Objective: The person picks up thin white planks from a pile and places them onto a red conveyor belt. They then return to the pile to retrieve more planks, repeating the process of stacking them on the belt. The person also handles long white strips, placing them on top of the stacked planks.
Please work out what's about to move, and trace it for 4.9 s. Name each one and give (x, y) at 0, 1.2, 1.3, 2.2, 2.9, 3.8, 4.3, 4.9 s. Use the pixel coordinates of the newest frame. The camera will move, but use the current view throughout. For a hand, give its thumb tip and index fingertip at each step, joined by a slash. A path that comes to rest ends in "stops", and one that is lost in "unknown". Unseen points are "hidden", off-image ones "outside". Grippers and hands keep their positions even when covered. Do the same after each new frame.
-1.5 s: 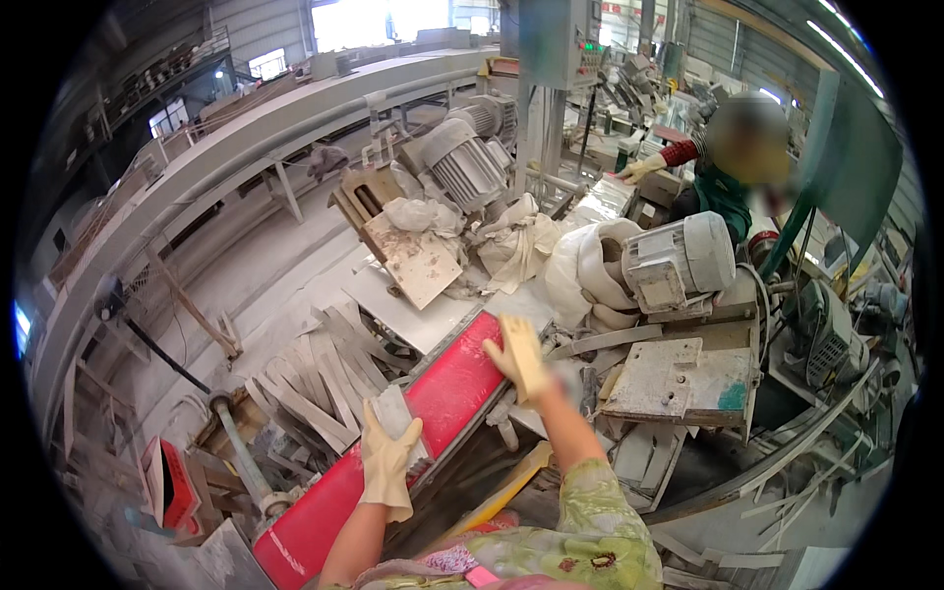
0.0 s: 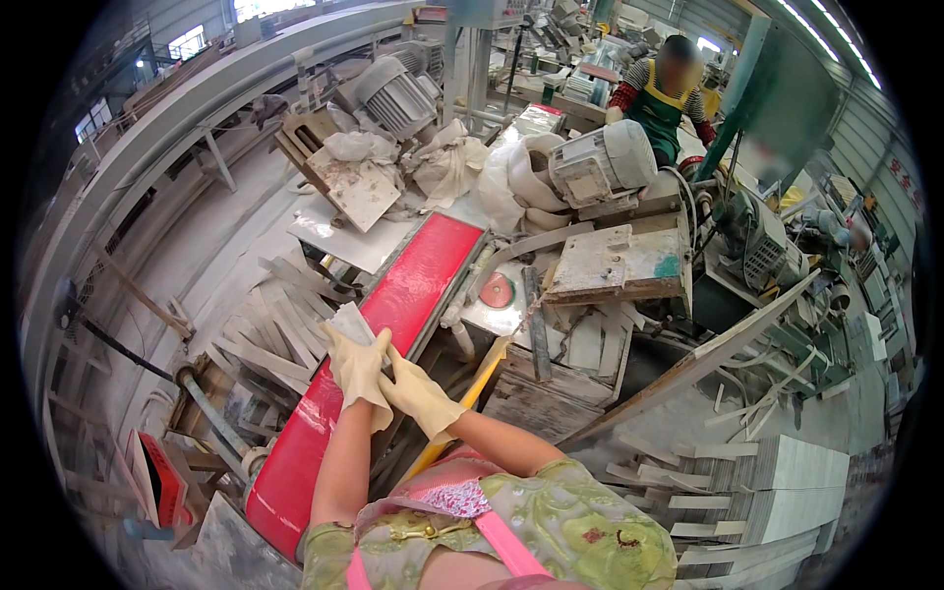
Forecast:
thick stack of white marble tiles: (352, 333) (324, 418) (326, 418) (320, 417) (323, 428) (309, 387) (303, 378) outside
left hand: (384, 334)/(321, 321) (302, 440)/(274, 434) (294, 440)/(278, 431) (341, 449)/(287, 391) (345, 460)/(294, 411) (314, 413)/(287, 371) (316, 402)/(314, 381) outside/(582, 583)
right hand: (374, 371)/(391, 342) (336, 376)/(326, 364) (334, 387)/(323, 363) (326, 391)/(321, 375) (325, 403)/(319, 388) (314, 399)/(329, 362) (560, 583)/(558, 574) outside

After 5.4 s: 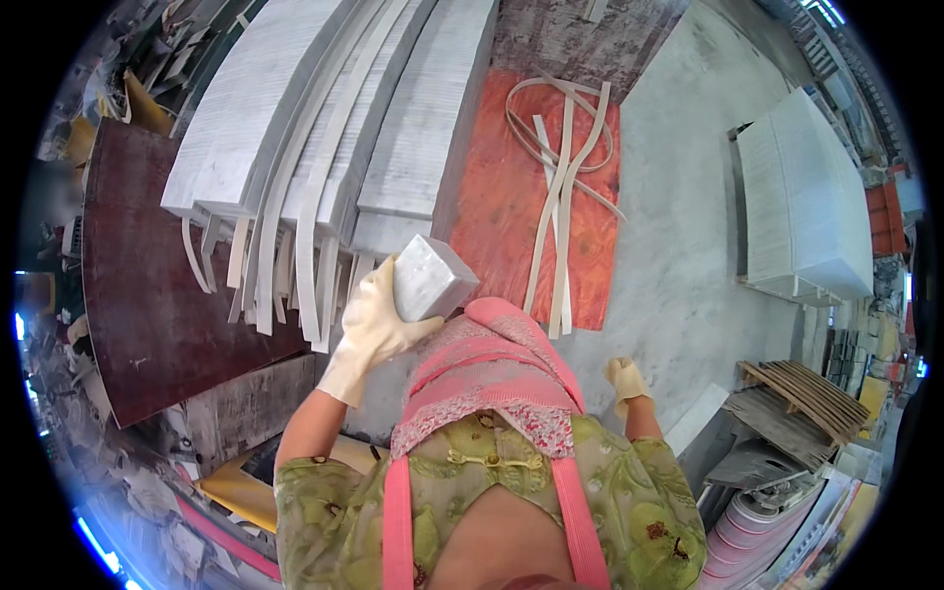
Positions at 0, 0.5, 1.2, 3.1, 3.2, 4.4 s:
thick stack of white marble tiles: (432, 279) (393, 144) outside outside stops
left hand: (432, 323)/(395, 259) (392, 174)/(352, 116) outside (334, 2)/outside stops
right hand: (610, 363)/(607, 367) (605, 242)/(601, 251) (464, 6)/outside outside outside outside

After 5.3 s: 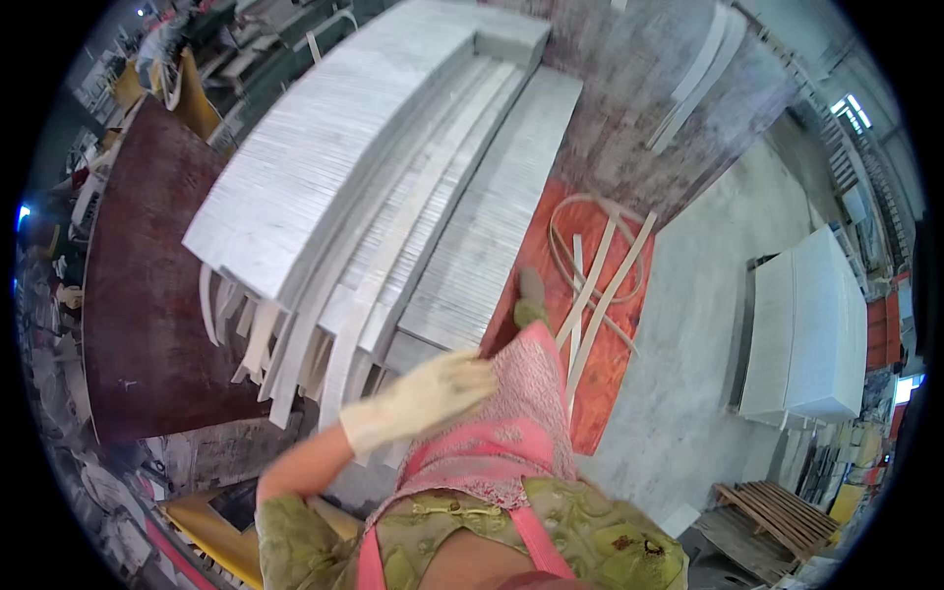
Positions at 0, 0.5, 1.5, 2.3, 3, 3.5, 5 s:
thin bunch of white marble tiles: hidden hidden hidden hidden (150, 513) (154, 516) (182, 556)
left hand: (479, 403)/(494, 389) (472, 487)/(478, 478) (274, 557)/(277, 555) (174, 528)/(167, 523) (151, 499)/(155, 516) (154, 520)/(158, 516) (179, 559)/(188, 558)
right hand: (600, 438)/(602, 445) (571, 413)/(571, 413) (525, 395)/(527, 394) (453, 480)/(457, 473) (264, 479)/(272, 466) (206, 500)/(212, 492) (167, 544)/(173, 543)

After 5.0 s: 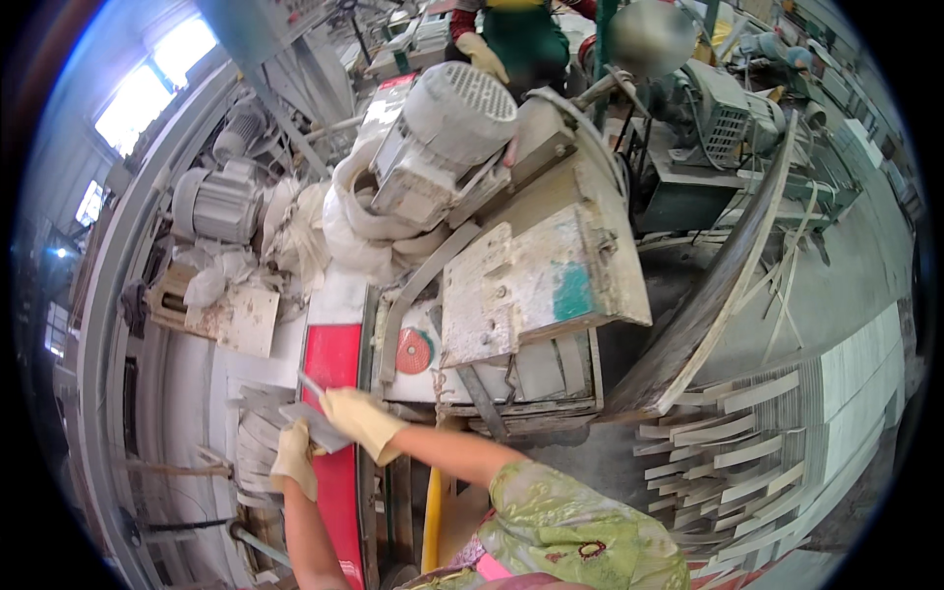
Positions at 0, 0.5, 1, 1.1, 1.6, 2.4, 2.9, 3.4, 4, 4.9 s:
thin bunch of white marble tiles: (317, 422) (333, 427) (337, 402) (335, 404) (486, 503) (758, 548) (763, 545) (753, 546) (765, 530) (774, 535)
left hand: (300, 411)/(313, 419) (315, 406)/(326, 412) (317, 391)/(323, 392) (313, 392)/(320, 394) (488, 503)/(473, 474) (773, 558)/(755, 545) (771, 555)/(757, 541) (759, 553)/(755, 533) (749, 538)/(747, 530) (748, 526)/(743, 520)
right hand: (323, 404)/(330, 405) (342, 437)/(344, 431) (601, 508)/(587, 494) (620, 515)/(605, 505) (633, 526)/(617, 509) (771, 540)/(759, 522) (778, 543)/(772, 523) (770, 540)/(763, 534) (772, 533)/(776, 520) (789, 531)/(782, 528)

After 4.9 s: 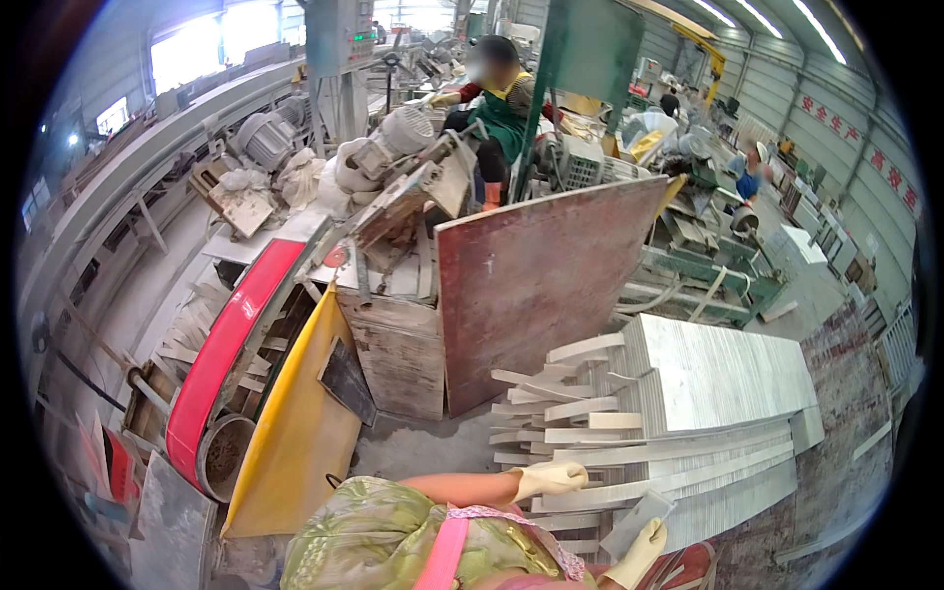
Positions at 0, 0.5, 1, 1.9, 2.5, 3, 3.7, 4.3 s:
thin bunch of white marble tiles: (637, 527) (665, 533) (658, 564) (617, 535) (623, 537) (624, 535) (626, 534) (617, 535)
left hand: (584, 482)/(583, 485) (581, 488)/(580, 493) (567, 476)/(565, 486) (585, 520)/(580, 519) (606, 532)/(610, 538) (587, 514)/(582, 507) (584, 519)/(578, 516) (583, 512)/(574, 514)
right hand: (655, 519)/(648, 522) (677, 537)/(671, 535) (664, 565)/(665, 567) (618, 527)/(618, 526) (648, 561)/(662, 565) (622, 556)/(622, 556) (628, 554)/(626, 553) (619, 551)/(614, 556)

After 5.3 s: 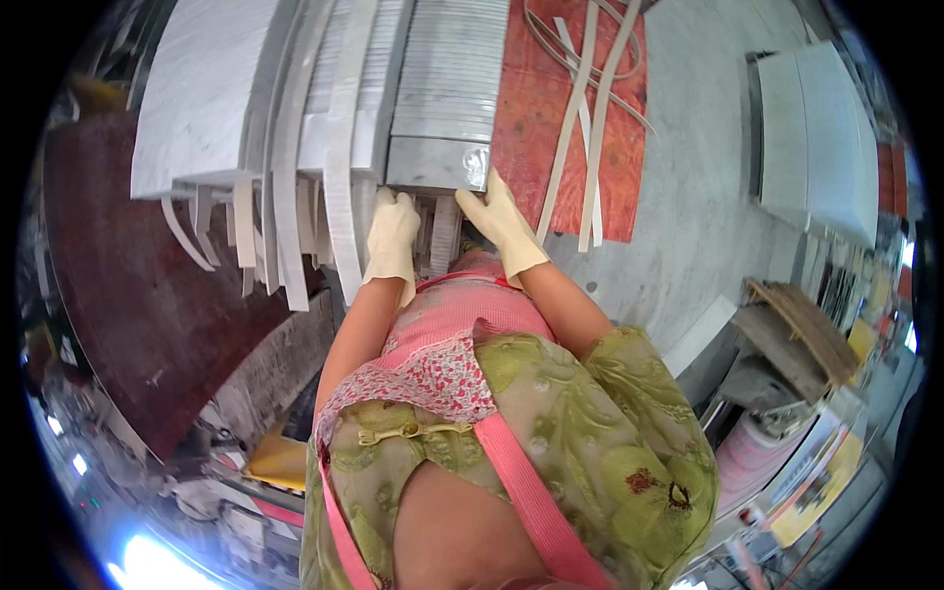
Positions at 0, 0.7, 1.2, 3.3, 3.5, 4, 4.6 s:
single white marble tile: hidden hidden hidden (261, 495) (255, 495) (317, 378) (444, 179)
left hand: (400, 191)/(393, 192) (391, 196)/(389, 201) (411, 234)/(422, 223) (264, 500)/(264, 495) (259, 501)/(254, 493) (310, 388)/(314, 364) (442, 184)/(450, 170)
right hand: (465, 193)/(478, 164) (460, 195)/(475, 166) (525, 183)/(516, 187) (532, 299)/(539, 299) (507, 302)/(519, 288) (514, 279)/(518, 276) (585, 245)/(580, 249)

